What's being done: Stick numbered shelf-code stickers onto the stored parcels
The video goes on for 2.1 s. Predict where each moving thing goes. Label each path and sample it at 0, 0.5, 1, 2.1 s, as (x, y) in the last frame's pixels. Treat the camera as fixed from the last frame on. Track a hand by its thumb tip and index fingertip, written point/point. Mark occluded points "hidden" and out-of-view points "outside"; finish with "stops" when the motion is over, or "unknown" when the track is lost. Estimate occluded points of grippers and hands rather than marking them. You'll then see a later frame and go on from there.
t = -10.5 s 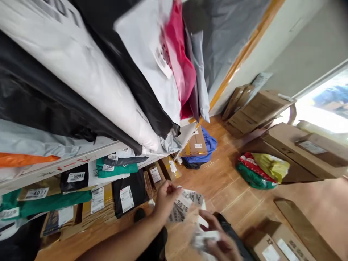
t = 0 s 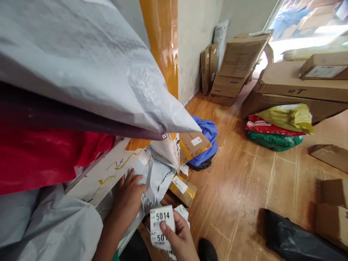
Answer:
strip of numbered stickers: (163, 233) (152, 205) (152, 205) (150, 218)
light grey plastic mailer bag: (152, 180) (148, 176) stops
left hand: (136, 191)/(144, 194) (135, 212)/(143, 207) (142, 188)/(140, 197) (141, 189)/(137, 194)
right hand: (161, 224)/(161, 220) (153, 187)/(150, 194) (153, 188)/(149, 195) (153, 198)/(162, 215)

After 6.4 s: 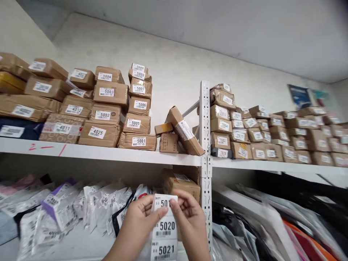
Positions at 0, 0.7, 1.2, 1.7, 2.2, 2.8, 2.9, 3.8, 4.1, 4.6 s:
strip of numbered stickers: (164, 236) outside (151, 249) (153, 234) (144, 217) (139, 212) (137, 213) (143, 198) (151, 201) (154, 198)
sticker numbered 5019: (165, 204) (155, 243) (186, 198) (182, 196) stops
sticker numbered 5020: (165, 228) outside (148, 240) (152, 213) (143, 178) (160, 142) stops
sticker numbered 5021: (164, 250) hidden hidden (153, 232) (149, 197) (147, 179) (146, 181) (157, 159) (163, 164) (163, 163)
sticker numbered 5022: hidden hidden hidden (150, 246) (146, 215) (143, 197) (142, 198) (153, 171) (159, 177) (160, 176)
right hand: (171, 200)/(171, 195) (164, 243)/(164, 247) (184, 194)/(188, 195) (157, 216)/(156, 206) (156, 176)/(156, 180) (170, 141)/(172, 143) (171, 143)/(173, 143) (171, 152)/(168, 144) (168, 149)/(164, 148) (169, 147)/(167, 147)

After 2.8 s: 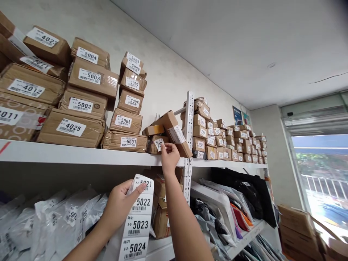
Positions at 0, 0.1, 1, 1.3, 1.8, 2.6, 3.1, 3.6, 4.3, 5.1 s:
strip of numbered stickers: (137, 221) (136, 223) (140, 206) (145, 207) (146, 203) (145, 202) (146, 205) (148, 193) (144, 189) (141, 180)
sticker numbered 5021: (143, 184) (142, 186) (153, 162) (157, 167) (156, 166) (154, 164) (153, 165) (158, 143) (155, 132) (162, 138)
sticker numbered 5022: (141, 204) (139, 206) (149, 175) (152, 180) (151, 179) (150, 178) (151, 178) (156, 163) hidden hidden
left hand: (147, 183)/(143, 193) (145, 185)/(142, 195) (153, 161)/(151, 167) (157, 166)/(155, 168) (154, 168)/(151, 170) (154, 167)/(152, 169) (157, 161)/(157, 165) (152, 146)/(141, 161) (149, 136)/(149, 132) (150, 141)/(157, 135)
right hand: (164, 144)/(164, 145) (163, 145)/(165, 145) (163, 155)/(161, 147) (161, 151)/(156, 150) (162, 149)/(160, 150) (167, 157)/(160, 156) (157, 160)/(158, 159) (164, 139)/(163, 140) (161, 128)/(159, 128) (165, 137)/(164, 130)

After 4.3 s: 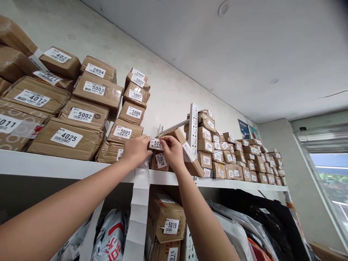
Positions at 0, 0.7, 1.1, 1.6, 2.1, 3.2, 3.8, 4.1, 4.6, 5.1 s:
strip of numbered stickers: (138, 214) (135, 202) (130, 203) (143, 193) (142, 194) (184, 241) (187, 235) (185, 233) (176, 210) (172, 210)
sticker numbered 5021: (156, 144) (163, 151) (163, 151) (161, 145) (162, 144) (162, 144) (162, 144) (162, 144) hidden hidden
sticker numbered 5022: hidden hidden hidden hidden hidden (183, 203) (187, 190) (187, 190) (210, 167) (197, 167)
small flat box with yellow tape: (153, 144) (157, 144) (157, 143) (158, 144) (160, 143) (170, 146) (170, 146) (170, 146) hidden hidden
long narrow cardboard box: (186, 152) (186, 152) (186, 152) (186, 152) (185, 148) (194, 152) (194, 152) (194, 152) (196, 154) (190, 156)
left hand: (149, 149)/(149, 144) (149, 154)/(157, 147) (151, 154)/(158, 149) (153, 148)/(158, 140) (154, 147)/(153, 137) (185, 197)/(174, 206) (187, 182)/(179, 192) (187, 180)/(172, 193) (183, 156)/(186, 152) (181, 146)/(183, 151)
right hand: (162, 140)/(160, 140) (166, 150)/(165, 143) (167, 152)/(167, 144) (160, 148)/(160, 140) (188, 159)/(200, 148) (192, 199)/(186, 196) (192, 188)/(190, 187) (192, 186)/(190, 188) (215, 163)/(213, 163) (199, 164)/(199, 156)

